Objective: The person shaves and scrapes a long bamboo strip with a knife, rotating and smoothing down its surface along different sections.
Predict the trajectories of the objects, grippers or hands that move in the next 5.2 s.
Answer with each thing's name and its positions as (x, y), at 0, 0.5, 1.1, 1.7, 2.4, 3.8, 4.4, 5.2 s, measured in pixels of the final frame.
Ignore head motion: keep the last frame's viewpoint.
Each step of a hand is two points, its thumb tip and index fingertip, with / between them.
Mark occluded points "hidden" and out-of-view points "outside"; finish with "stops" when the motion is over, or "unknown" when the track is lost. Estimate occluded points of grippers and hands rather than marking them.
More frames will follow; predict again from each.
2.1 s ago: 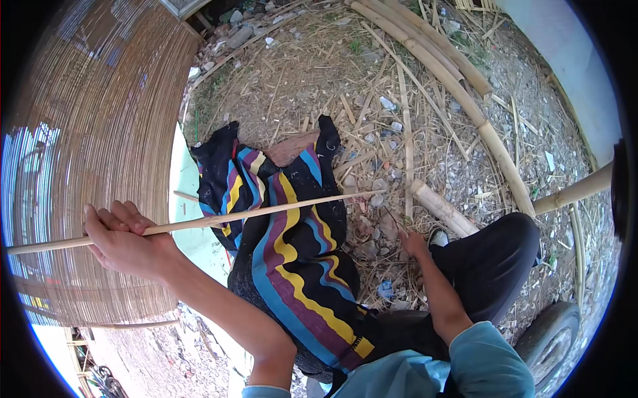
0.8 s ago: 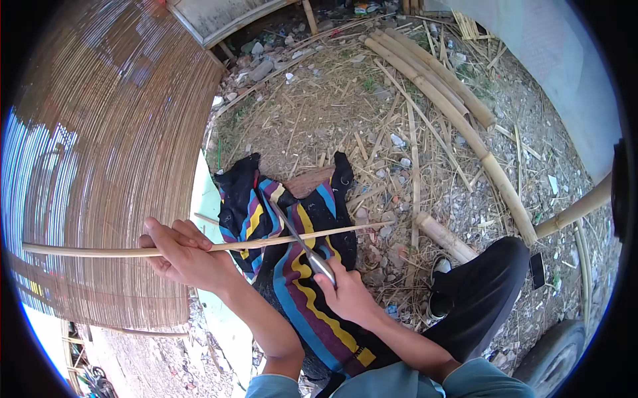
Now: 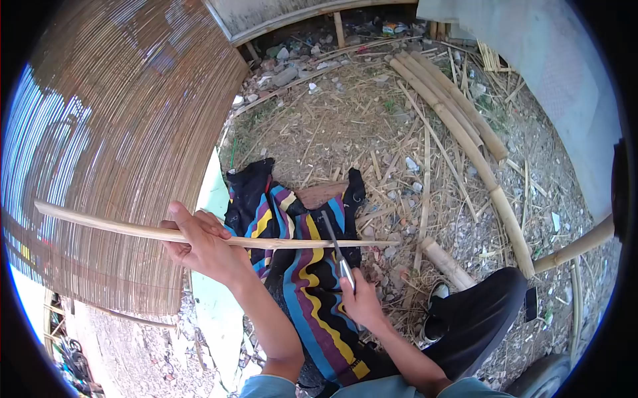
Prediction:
long flat bamboo strip: (237, 242) (231, 240) (235, 234) (228, 251) (242, 258) (223, 276) (266, 282) (274, 278)
knife with metal handle: (338, 254) (319, 256) (325, 249) (291, 256) (347, 258) (348, 270) (357, 259) (378, 267)
left hand: (172, 198)/(191, 234) (167, 197)/(189, 229) (166, 202)/(198, 224) (163, 217)/(198, 244) (167, 228)/(207, 251) (161, 245)/(193, 273) (164, 264)/(202, 293) (164, 264)/(201, 294)
right hand: (342, 277)/(346, 276) (322, 282)/(327, 278) (328, 274)/(335, 272) (303, 281)/(314, 274) (352, 277)/(355, 277) (350, 287)/(357, 288) (361, 276)/(364, 277) (374, 277)/(377, 280)

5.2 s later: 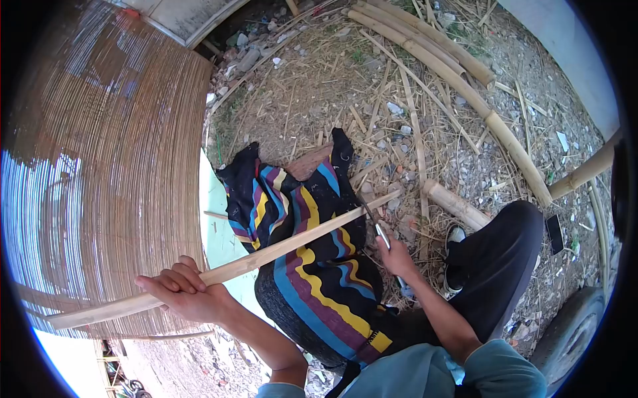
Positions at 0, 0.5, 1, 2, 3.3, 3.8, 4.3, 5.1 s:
long flat bamboo strip: (239, 266) (236, 258) (234, 242) (235, 258) (265, 236) (271, 230) (272, 224) (260, 213)
knife with metal handle: (376, 225) (367, 224) (360, 219) (372, 222) (364, 211) (386, 214) (407, 231) (413, 231)
left hand: (135, 276)/(173, 295) (129, 266)/(169, 287) (126, 240)/(164, 262) (134, 265)/(167, 280) (125, 259)/(163, 269) (124, 252)/(160, 260) (123, 241)/(161, 251) (202, 198)/(223, 210)
right hand: (373, 236)/(379, 238) (370, 237)/(373, 242) (363, 238)/(365, 245) (373, 231)/(382, 232) (369, 224)/(373, 228) (387, 221)/(390, 227) (404, 231)/(410, 238) (412, 232)/(407, 248)

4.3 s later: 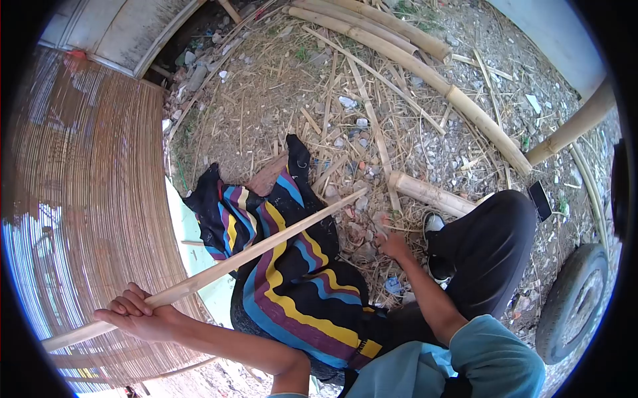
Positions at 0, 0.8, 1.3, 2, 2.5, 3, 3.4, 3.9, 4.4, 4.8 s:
long flat bamboo strip: (219, 270) (209, 257) (215, 300) (152, 91) (204, 25) outside (301, 117) (314, 249) (288, 257) (241, 252)
knife with metal handle: (379, 230) (384, 229) (417, 207) (406, 188) (437, 186) (346, 105) (330, 186) (324, 265) (316, 253) (320, 220)
left hand: (95, 314)/(127, 318) (152, 254)/(175, 261) (107, 342)/(139, 338) (166, 163)/(252, 128) (314, 144)/(305, 143) (158, 75)/(144, 81) (277, 212)/(259, 203) (308, 268)/(296, 265) (288, 265)/(275, 259) (233, 267)/(225, 250)
right hand: (376, 231)/(384, 236) (384, 232)/(382, 248) (415, 208)/(407, 221) (406, 203)/(402, 212) (440, 212)/(432, 219) (379, 154)/(393, 128) (353, 222)/(371, 190) (341, 278)/(353, 266) (332, 268)/(343, 261) (330, 248)/(338, 236)

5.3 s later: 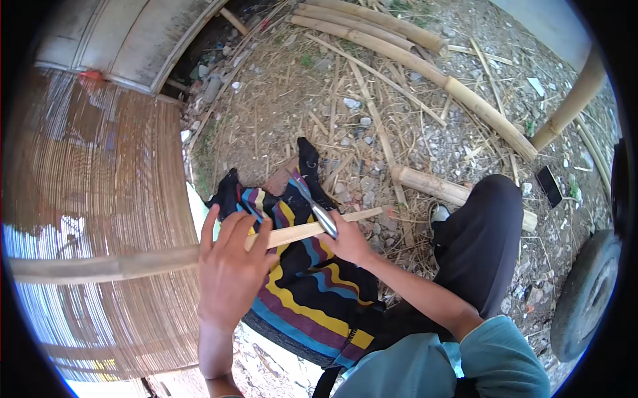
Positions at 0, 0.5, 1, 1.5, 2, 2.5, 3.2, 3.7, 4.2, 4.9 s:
long flat bamboo strip: (234, 248) (197, 247) (202, 238) (212, 238) (219, 239) (214, 240) (212, 236) (209, 250) stops
knife with metal handle: (316, 208) (312, 211) (320, 248) (351, 232) (350, 232) (312, 237) (319, 246) (318, 233) (286, 246) (303, 245)
left hand: (275, 257)/(267, 227) (116, 243)/(145, 245) (118, 221)/(147, 238) (119, 227)/(148, 242) (118, 247)/(143, 246) (116, 261)/(139, 238) (119, 237)/(141, 225) (121, 252)/(148, 250) (123, 257)/(149, 254) (123, 263)/(147, 246)
right hand: (320, 233)/(327, 216) (313, 236)/(323, 219) (325, 265)/(334, 256) (351, 243)/(359, 245) (352, 243)/(360, 245) (325, 254)/(333, 249) (323, 261)/(334, 252) (325, 253)/(335, 249) (303, 269)/(313, 262) (312, 264)/(322, 256)

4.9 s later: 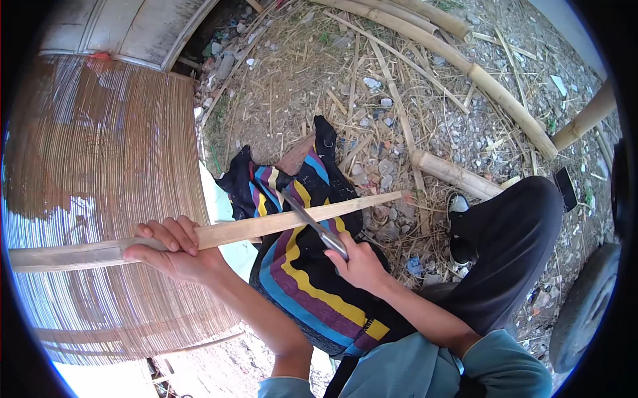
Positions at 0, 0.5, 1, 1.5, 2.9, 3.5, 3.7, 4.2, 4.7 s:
long flat bamboo strip: (221, 234) (231, 234) (244, 233) (252, 234) (246, 235) (259, 235) (261, 236) (263, 229) (259, 230)
knife with metal handle: (320, 230) (329, 225) (384, 215) (401, 216) (384, 217) (382, 214) (359, 215) (381, 208) (376, 211)
left hand: (123, 253)/(149, 233) (126, 254)/(151, 234) (129, 251)/(153, 238) (131, 253)/(156, 244) (131, 264)/(163, 247) (133, 271)/(165, 257) (133, 272)/(166, 257) (130, 264)/(164, 247) (132, 265)/(165, 246)
right hand: (329, 251)/(339, 242) (335, 244)/(344, 241) (383, 224)/(387, 230) (399, 221)/(404, 228) (385, 224)/(389, 229) (386, 222)/(385, 239) (370, 226)/(374, 232) (384, 214)/(386, 222) (379, 218)/(381, 224)

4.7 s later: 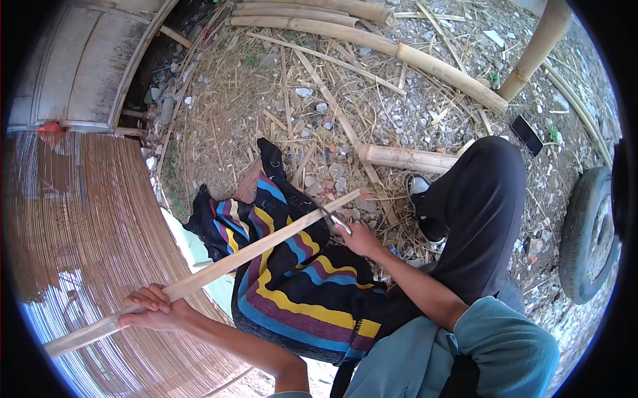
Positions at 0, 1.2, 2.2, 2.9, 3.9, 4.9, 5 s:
long flat bamboo strip: (217, 270) (222, 261) (207, 265) (207, 268) (208, 265) (150, 212) (149, 198)
knife with metal handle: (333, 218) (341, 218) (331, 226) (348, 218) (345, 211) (306, 182) (302, 167)
left hand: (120, 327)/(140, 304) (116, 309)/(135, 289) (127, 303)/(139, 284) (132, 310)/(141, 287) (132, 298)/(142, 282) (203, 215)/(211, 203) (224, 201)/(228, 195)
right hand: (337, 224)/(342, 228) (343, 221)/(348, 231) (335, 233)/(340, 236) (348, 223)/(356, 231) (345, 217)/(355, 219) (308, 201)/(318, 198) (306, 192)/(320, 190)

